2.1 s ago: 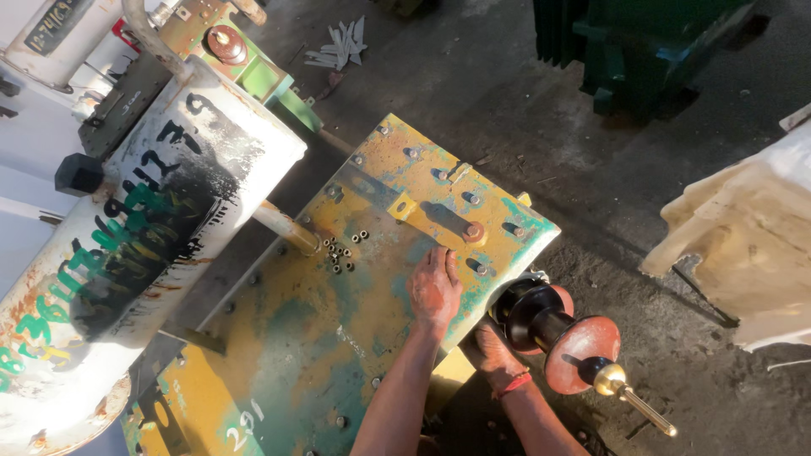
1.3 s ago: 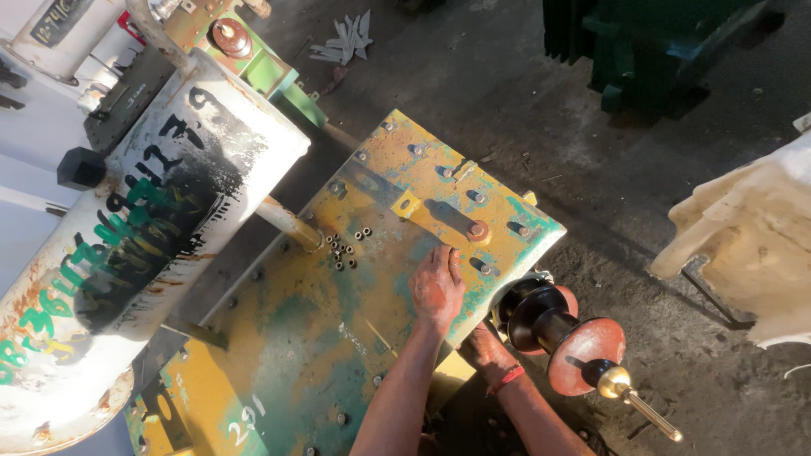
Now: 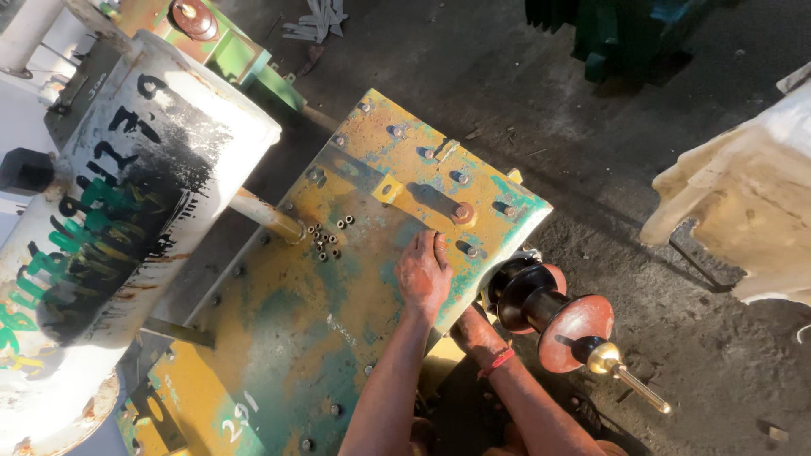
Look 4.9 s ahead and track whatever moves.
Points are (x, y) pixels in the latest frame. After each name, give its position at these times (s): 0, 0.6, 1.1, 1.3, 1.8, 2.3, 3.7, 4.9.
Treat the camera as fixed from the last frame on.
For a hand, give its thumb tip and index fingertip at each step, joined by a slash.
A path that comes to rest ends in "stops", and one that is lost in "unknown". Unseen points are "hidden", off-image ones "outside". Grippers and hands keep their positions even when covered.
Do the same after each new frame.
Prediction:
left hand: (441, 236)/(437, 238) (442, 236)/(437, 238) (441, 235)/(437, 236) (441, 236)/(438, 235) (431, 276)/(440, 273) (434, 323)/(447, 319) (483, 255)/(473, 251) (483, 254)/(475, 251)
right hand: (455, 293)/(440, 291) (453, 297)/(441, 292) (453, 297)/(440, 292) (454, 287)/(438, 283) (459, 331)/(467, 316) (472, 337)/(468, 335) (491, 265)/(476, 247) (495, 262)/(479, 243)

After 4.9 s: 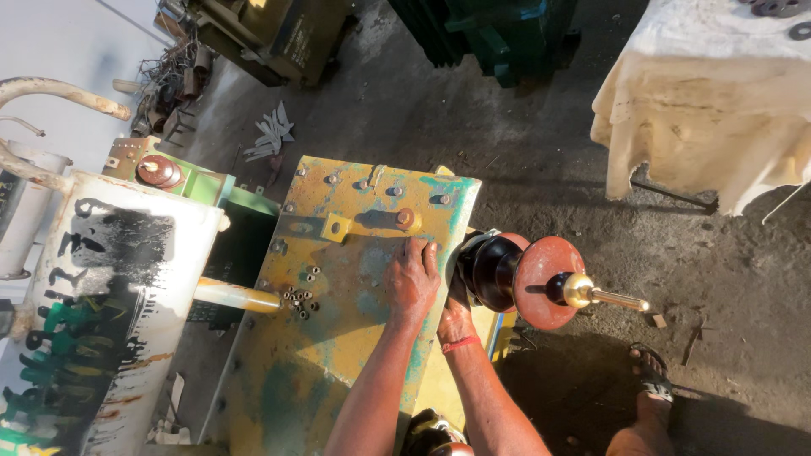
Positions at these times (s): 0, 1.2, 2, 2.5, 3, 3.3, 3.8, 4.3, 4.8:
single metal hex nut: hidden hidden (506, 340) (506, 346) (501, 342) (457, 322) (398, 296) hidden hidden
left hand: (433, 245)/(425, 245) (432, 245)/(423, 246) (435, 244)/(425, 245) (435, 245)/(429, 246) (433, 244)/(426, 246) (310, 283)/(341, 271) (397, 329)/(430, 326) (435, 256)/(423, 243) (434, 250)/(426, 246)
right hand: (456, 253)/(436, 242) (455, 262)/(432, 256) (518, 337)/(497, 326) (526, 338)/(506, 339) (520, 331)/(497, 335) (401, 305)/(398, 287) (419, 376)/(411, 355) (459, 279)/(449, 276) (459, 256)/(433, 247)

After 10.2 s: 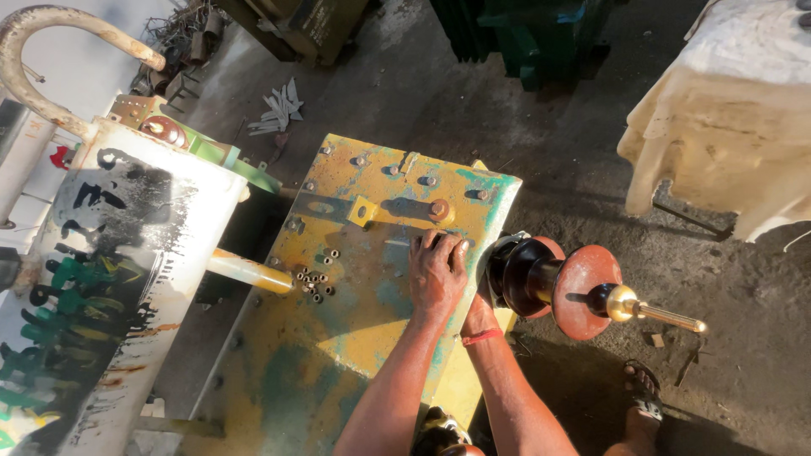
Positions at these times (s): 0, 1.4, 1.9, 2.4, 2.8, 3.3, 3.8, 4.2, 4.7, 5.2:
right hand: (476, 251)/(460, 240) (457, 255)/(437, 247) (485, 255)/(461, 246) (481, 249)/(461, 240) (468, 248)/(448, 241) (483, 256)/(463, 241) (482, 249)/(457, 240) (487, 253)/(457, 244) (476, 259)/(455, 250) (466, 255)/(451, 242)

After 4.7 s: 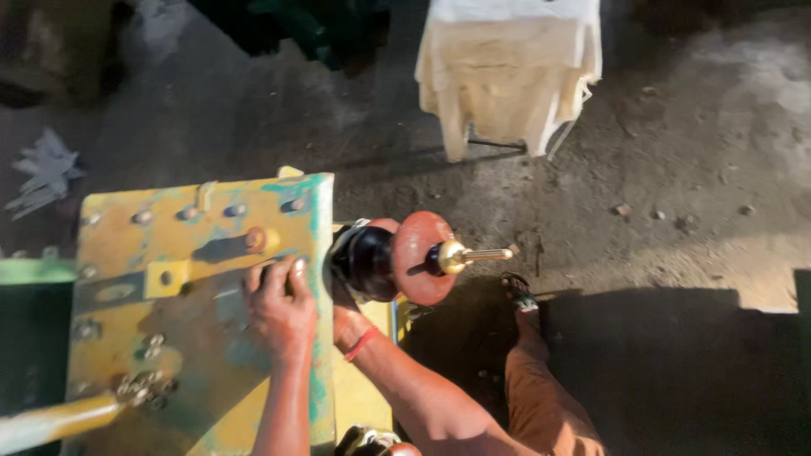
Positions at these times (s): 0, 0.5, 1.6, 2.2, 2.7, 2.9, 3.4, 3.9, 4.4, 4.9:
bunch of metal hex nuts: (147, 384) (147, 384) (147, 384) (147, 384) (147, 384) (147, 384) (147, 384) (155, 367) (177, 363) (154, 418)
left hand: (301, 264)/(294, 260) (300, 264)/(293, 263) (296, 263)/(288, 261) (293, 262)/(286, 258) (298, 267)/(288, 260) (303, 270)/(298, 260) (171, 401)/(155, 402) (192, 374)/(141, 386) (187, 372)/(159, 373) (144, 409)/(139, 388)
right hand: (323, 269)/(300, 269) (311, 270)/(291, 264) (336, 256)/(307, 258) (329, 260)/(311, 264) (328, 294)/(320, 281) (334, 282)/(325, 266) (349, 391)/(364, 392) (196, 373)/(119, 357) (184, 372)/(156, 371) (106, 438)/(105, 436)

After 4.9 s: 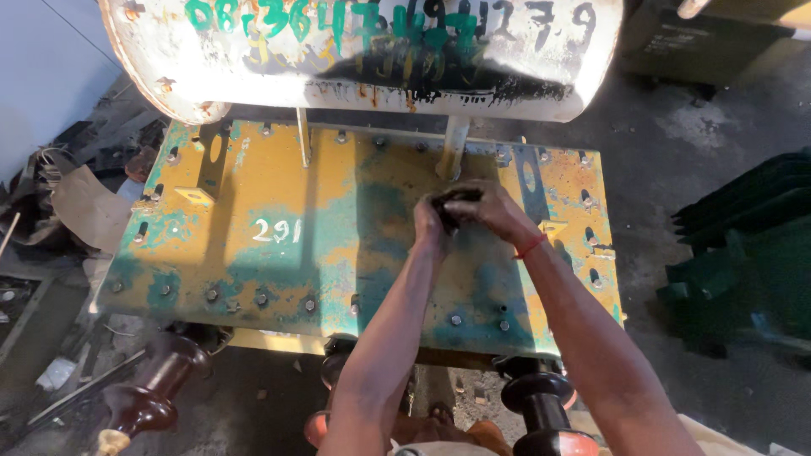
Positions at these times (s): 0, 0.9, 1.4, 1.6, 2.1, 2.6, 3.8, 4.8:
bunch of metal hex nuts: (447, 213) outside outside outside outside outside outside outside
left hand: (443, 193)/(459, 191) outside outside outside outside outside outside outside
right hand: (457, 201)/(453, 194) (432, 185)/(436, 168) unknown

